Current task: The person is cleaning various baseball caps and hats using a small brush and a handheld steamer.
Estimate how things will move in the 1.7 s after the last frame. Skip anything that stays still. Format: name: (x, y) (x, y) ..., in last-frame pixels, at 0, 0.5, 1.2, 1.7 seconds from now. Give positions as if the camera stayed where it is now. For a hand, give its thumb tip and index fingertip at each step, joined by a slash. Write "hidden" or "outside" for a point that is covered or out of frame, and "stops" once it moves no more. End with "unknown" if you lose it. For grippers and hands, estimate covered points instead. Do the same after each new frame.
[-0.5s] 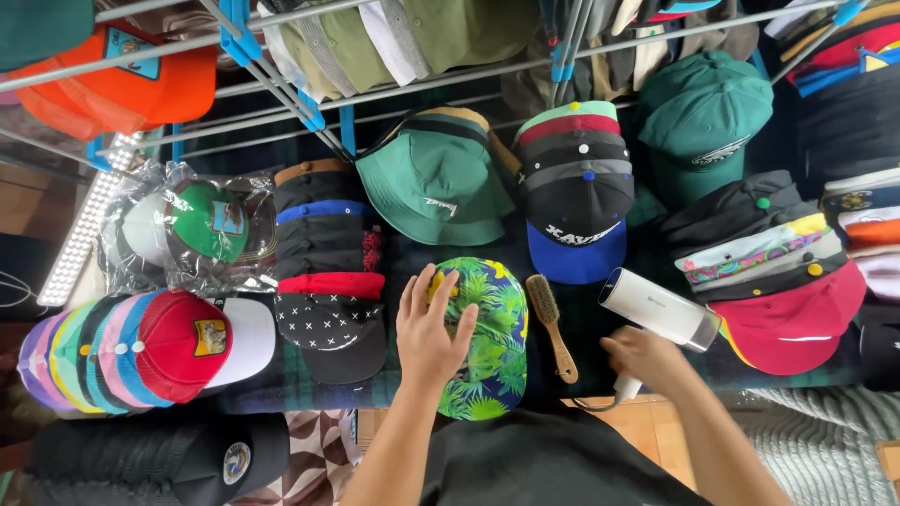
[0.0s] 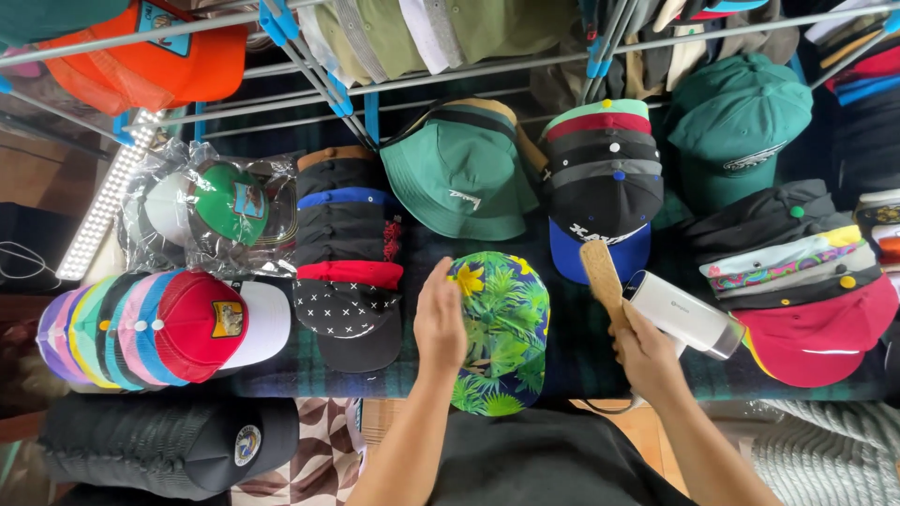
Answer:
wooden brush: (607, 288) (524, 230) (485, 323) (392, 316)
green tropical print cap: (499, 332) (481, 330) (491, 327) (490, 334)
left hand: (449, 287)/(451, 262) (409, 284)/(436, 265) (449, 361)/(453, 350) (449, 382)/(452, 377)
right hand: (614, 333)/(613, 302) (557, 262)/(547, 242) (515, 344)/(525, 354) (413, 308)/(422, 311)

